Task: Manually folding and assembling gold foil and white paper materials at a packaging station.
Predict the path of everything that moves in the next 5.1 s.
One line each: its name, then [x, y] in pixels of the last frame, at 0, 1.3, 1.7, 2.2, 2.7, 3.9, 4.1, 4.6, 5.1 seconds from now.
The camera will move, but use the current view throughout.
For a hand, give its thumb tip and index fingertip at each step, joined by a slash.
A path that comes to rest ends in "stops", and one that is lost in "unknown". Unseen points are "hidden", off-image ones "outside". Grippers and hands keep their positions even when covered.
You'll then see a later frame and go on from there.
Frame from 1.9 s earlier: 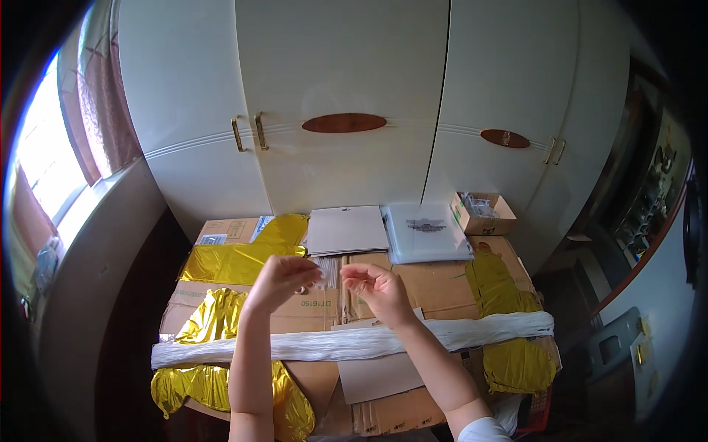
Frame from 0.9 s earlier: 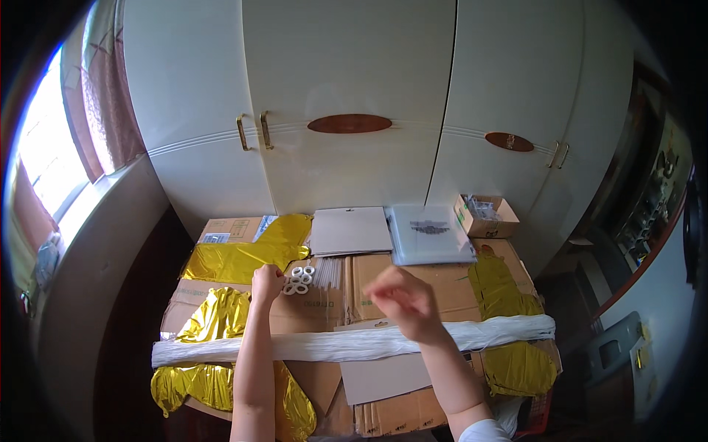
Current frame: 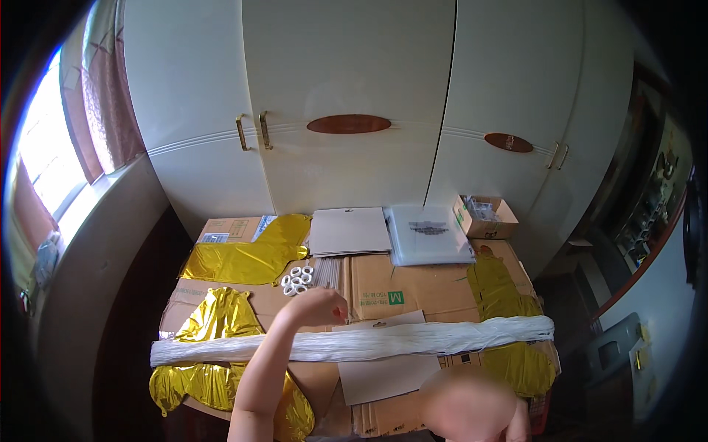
white ribbon strand: hidden hidden hidden [347, 311] [369, 273] [352, 285] [340, 284] [336, 264] [361, 274]
left hand: [342, 320]/[342, 318] [364, 342]/[364, 338] [373, 335]/[373, 329] [337, 314]/[341, 306] [325, 288]/[326, 284] [336, 284]/[347, 287] [320, 272]/[327, 280] [274, 238]/[285, 219] [319, 287]/[326, 295]
right hand: outside/[509, 434] outside/[513, 430] outside/[514, 432] [354, 326]/[359, 291] [426, 257]/[423, 269] [333, 319]/[326, 302] [351, 312]/[348, 318] [372, 285]/[377, 296] [405, 260]/[397, 269]

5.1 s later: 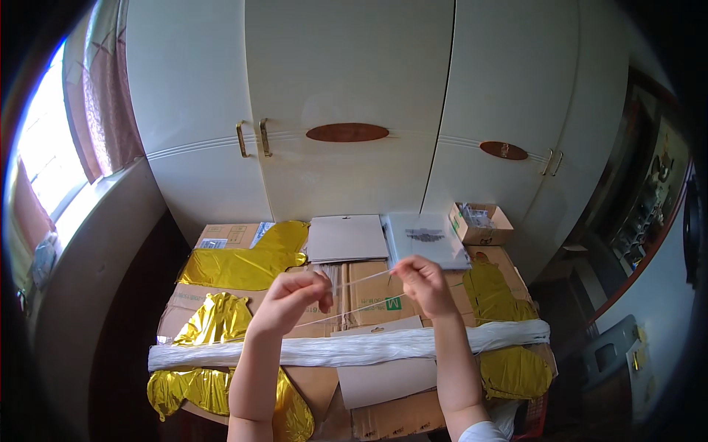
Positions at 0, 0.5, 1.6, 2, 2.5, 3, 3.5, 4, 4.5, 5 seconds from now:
white ribbon strand: [360, 280] [351, 288] [336, 274] [344, 268] [349, 304] [349, 284] [351, 276] [352, 307] [355, 288] [350, 281]
left hand: [319, 291]/[326, 300] [321, 280]/[330, 291] [326, 278]/[334, 273] [336, 282]/[344, 274] [343, 301]/[351, 302] [341, 294]/[351, 293] [348, 285]/[355, 283] [346, 302]/[355, 302] [346, 292]/[359, 289] [343, 287]/[356, 281]
right hand: [401, 266]/[394, 275] [385, 284]/[380, 288] [353, 312]/[350, 313] [352, 308]/[349, 311] [363, 295]/[360, 296] [355, 300]/[353, 303] [360, 306]/[357, 307] [371, 290]/[366, 293] [360, 292]/[356, 294] [357, 293]/[357, 292]

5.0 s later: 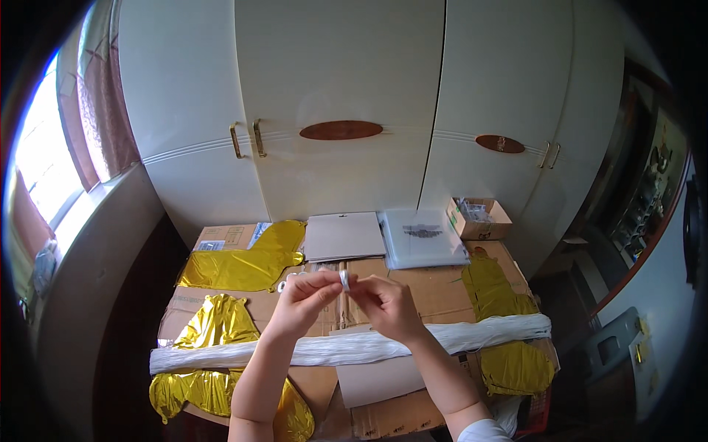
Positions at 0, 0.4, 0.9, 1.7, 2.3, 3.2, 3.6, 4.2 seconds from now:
white ribbon strand: [344, 280] [355, 298] [344, 272] [343, 276] [350, 275] [349, 280] [359, 302] [356, 304]
left hand: [337, 286]/[350, 279] [347, 301]/[357, 300] [337, 283]/[350, 268] [340, 288]/[350, 279] [344, 287]/[358, 271] [350, 293]/[359, 279] [357, 313]/[363, 306] [351, 309]/[339, 289]
right hand: [352, 292]/[352, 290] [360, 288]/[363, 288] [357, 293]/[360, 287] [355, 287]/[353, 280] [361, 288]/[352, 285] [371, 292]/[368, 294] [371, 306]/[362, 293] [363, 304]/[360, 299]

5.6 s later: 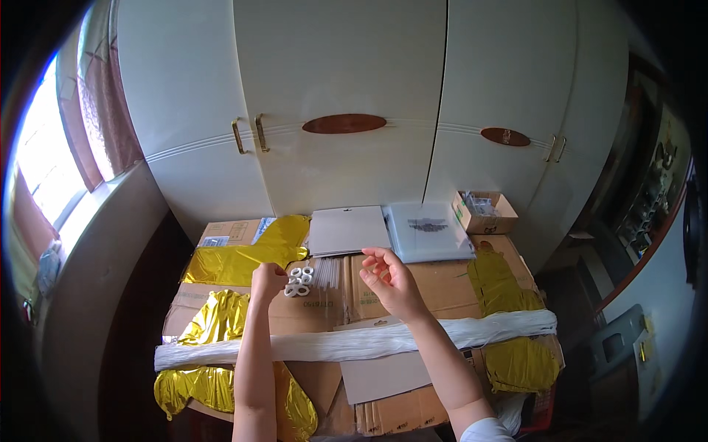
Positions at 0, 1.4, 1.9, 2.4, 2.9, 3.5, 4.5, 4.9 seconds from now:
white ribbon strand: hidden hidden hidden hidden [342, 321] [344, 321] [347, 310] [356, 297]
left hand: [285, 279]/[284, 277] [317, 288]/[313, 285] [322, 288]/[317, 285] [327, 299]/[326, 297] [335, 325]/[337, 321] [333, 327]/[333, 322] [339, 331]/[340, 321] [345, 291]/[348, 299]
right hand: [362, 273]/[363, 253] [348, 329]/[349, 326] [348, 328]/[349, 324] [348, 326]/[347, 321] [349, 320]/[345, 317] [350, 320]/[350, 317] [351, 304]/[352, 303] [353, 318]/[345, 305]

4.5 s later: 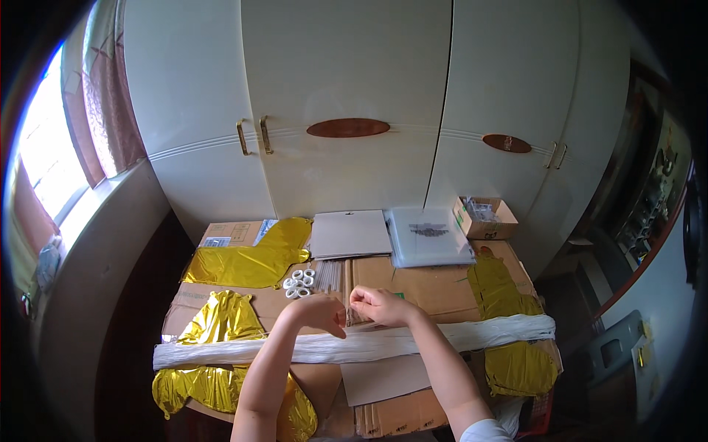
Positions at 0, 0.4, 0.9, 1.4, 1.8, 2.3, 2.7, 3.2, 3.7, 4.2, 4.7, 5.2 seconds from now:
white ribbon strand: [348, 313] [358, 300] [357, 301] [362, 290] [373, 297] [361, 306] [351, 307] [365, 345] [365, 359] [353, 360] [358, 336] [359, 355]
left hand: [340, 333]/[341, 324] [348, 293]/[351, 301] [352, 294]/[350, 292] [319, 279]/[333, 276] [342, 299]/[343, 301] [350, 310]/[347, 317] [345, 300]/[347, 308] [357, 345]/[357, 345] [355, 357]/[358, 351] [348, 361]/[358, 360] [352, 349]/[361, 342] [348, 351]/[352, 354]
right hand: [353, 306]/[354, 306] [355, 320]/[347, 308] [369, 319]/[357, 317] [381, 289]/[381, 296] [393, 293]/[395, 294] [375, 298]/[376, 299] [366, 305]/[366, 305] [374, 346]/[374, 345] [374, 362]/[370, 364] [371, 357]/[371, 360] [364, 359]/[363, 359] [370, 358]/[370, 358]

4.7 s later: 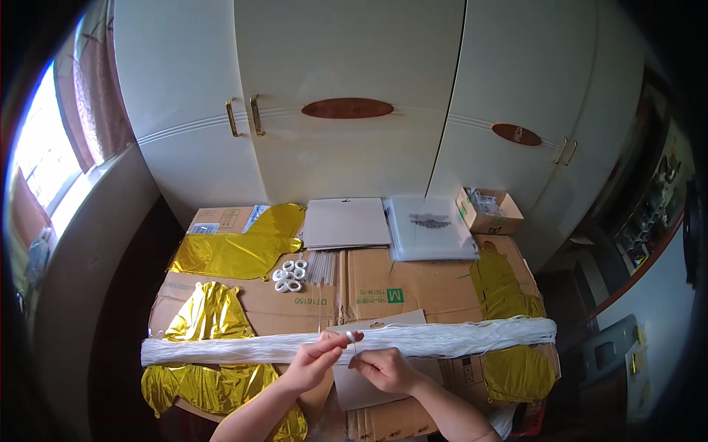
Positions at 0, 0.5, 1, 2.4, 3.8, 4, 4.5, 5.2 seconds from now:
white ribbon strand: [352, 338] [352, 359] [345, 365] [357, 345] [359, 359] [355, 353] stops
left hand: [345, 354]/[354, 345] [340, 354]/[344, 357] [339, 364]/[346, 371] [345, 352]/[356, 346] [355, 368]/[358, 364] [351, 360]/[356, 359] [349, 360]/[351, 356] [349, 355]/[347, 348]
right hand: [358, 363]/[356, 363] [363, 363]/[363, 363] [358, 358]/[360, 359] [362, 358]/[362, 356] [357, 359]/[369, 353] [362, 351]/[368, 346] [358, 357]/[358, 351] [359, 351]/[357, 345]

